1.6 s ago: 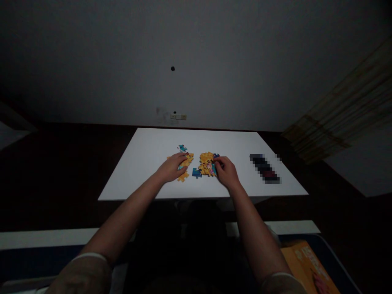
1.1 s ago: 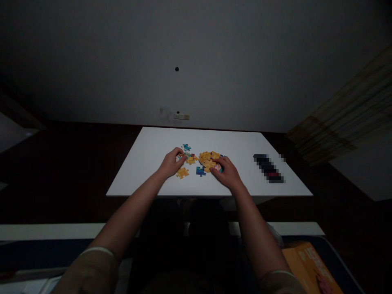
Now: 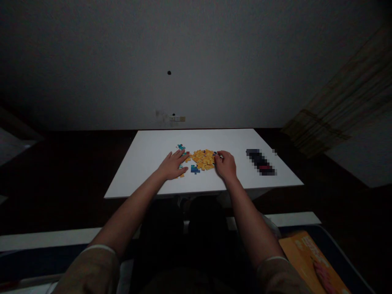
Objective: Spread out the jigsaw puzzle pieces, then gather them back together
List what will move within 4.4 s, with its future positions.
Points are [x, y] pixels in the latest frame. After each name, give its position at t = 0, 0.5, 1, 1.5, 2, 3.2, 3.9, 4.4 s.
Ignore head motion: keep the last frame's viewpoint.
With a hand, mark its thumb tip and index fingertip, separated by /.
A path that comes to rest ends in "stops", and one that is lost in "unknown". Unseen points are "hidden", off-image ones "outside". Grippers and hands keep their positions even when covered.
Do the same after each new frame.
left hand: [187, 169]/[189, 155] [193, 163]/[196, 155] [190, 152]/[191, 152] [195, 153]/[193, 151] [205, 163]/[205, 161] [197, 158]/[198, 152] [164, 165]/[165, 161] [179, 173]/[176, 165]
right hand: [218, 155]/[217, 153] [213, 159]/[213, 156] [215, 159]/[214, 156] [214, 158]/[213, 154] [212, 161]/[211, 156] [217, 159]/[216, 156] [214, 161]/[214, 158] [213, 161]/[214, 160]

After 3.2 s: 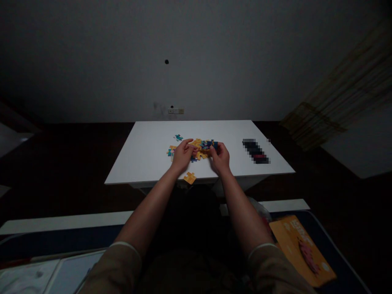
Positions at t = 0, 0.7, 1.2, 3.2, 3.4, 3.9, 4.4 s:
pile of jigsaw puzzle pieces: [202, 149] [195, 152] [194, 153] [194, 149] [192, 149] [193, 147] [196, 147]
left hand: [193, 146]/[194, 140] [161, 153]/[162, 150] [176, 161]/[173, 153] unknown
right hand: [212, 147]/[212, 145] [210, 149]/[210, 147] [209, 150]/[210, 148] [167, 137]/[169, 137] [166, 138]/[170, 136] [172, 155]/[172, 150] [178, 149]/[176, 146]

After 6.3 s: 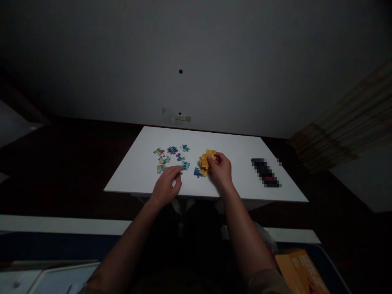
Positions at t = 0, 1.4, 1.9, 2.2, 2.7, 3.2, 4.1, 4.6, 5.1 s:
pile of jigsaw puzzle pieces: hidden [197, 168] [190, 164] [182, 165] [182, 165] [181, 164] [194, 165] stops
left hand: [181, 179]/[185, 168] [187, 173]/[183, 162] [158, 167]/[154, 158] [149, 166]/[146, 159] [147, 166]/[144, 157] [144, 164]/[139, 153] [172, 181]/[175, 166] [222, 177]/[222, 165] [219, 173]/[221, 170]

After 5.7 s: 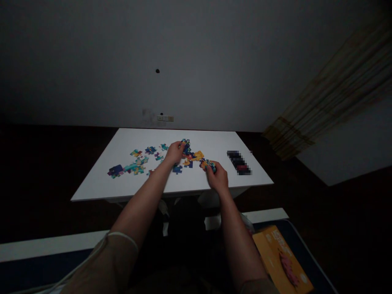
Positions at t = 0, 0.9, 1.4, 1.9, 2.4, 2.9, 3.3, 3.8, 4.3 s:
pile of jigsaw puzzle pieces: [186, 158] [187, 160] [178, 161] [172, 161] [169, 162] [170, 161] stops
left hand: [185, 144]/[186, 148] [191, 152]/[191, 144] [195, 173]/[201, 167] [180, 176]/[183, 168] [176, 175]/[176, 167] [189, 184]/[188, 170] [182, 179]/[184, 168] [178, 174]/[179, 166] [193, 158]/[194, 151]
right hand: [210, 166]/[209, 163] [209, 168]/[211, 163] [210, 168]/[208, 164] [201, 172]/[204, 171] [197, 168]/[195, 166] [206, 165]/[205, 163] [189, 187]/[180, 183] [199, 157]/[199, 148] [197, 153]/[196, 147]

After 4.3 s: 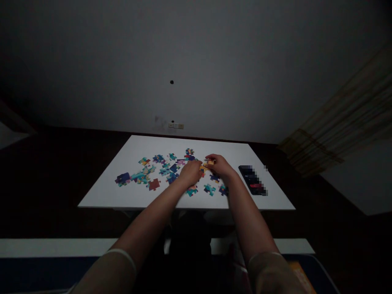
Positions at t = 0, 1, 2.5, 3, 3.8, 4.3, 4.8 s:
pile of jigsaw puzzle pieces: [179, 170] [184, 170] [177, 171] [176, 170] [176, 171] [175, 171] [167, 172]
left hand: [202, 171]/[203, 163] [210, 155]/[210, 152] [202, 170]/[204, 166] [199, 160]/[201, 156] [200, 175]/[206, 171] [196, 167]/[203, 159] [193, 161]/[201, 162]
right hand: [207, 166]/[205, 159] [217, 158]/[216, 153] [230, 157]/[230, 155] [211, 160]/[209, 158] [215, 155]/[213, 152] [203, 162]/[200, 158] [201, 168]/[200, 167]

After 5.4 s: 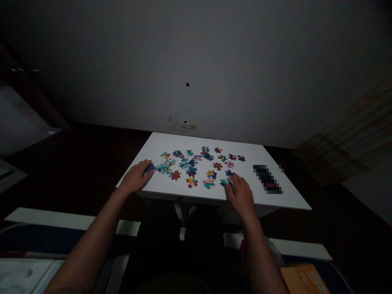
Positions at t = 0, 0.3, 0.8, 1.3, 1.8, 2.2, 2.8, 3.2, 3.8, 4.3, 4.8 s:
pile of jigsaw puzzle pieces: [195, 165] [198, 163] [200, 163] [204, 159] [204, 159] [209, 161] [202, 160] [215, 159] [222, 158] [220, 159] [224, 159]
red-brown jigsaw piece: [175, 175] [175, 175] hidden hidden hidden [204, 177] [211, 175] stops
left hand: [153, 170]/[153, 160] [171, 176]/[170, 162] [193, 177]/[191, 164] [210, 175]/[209, 165] [222, 173]/[223, 162] [215, 164]/[216, 151] [179, 166]/[173, 152] [200, 165]/[194, 151] [199, 170]/[197, 155] [204, 170]/[196, 158] [212, 162]/[205, 151]
right hand: [228, 185]/[228, 176] [221, 190]/[225, 179] [203, 181]/[211, 168] [213, 178]/[213, 169] [223, 179]/[220, 169] [219, 177]/[222, 167] [207, 179]/[214, 167] [205, 180]/[212, 168] [209, 179]/[213, 169] [212, 177]/[216, 168] [236, 177]/[241, 169]

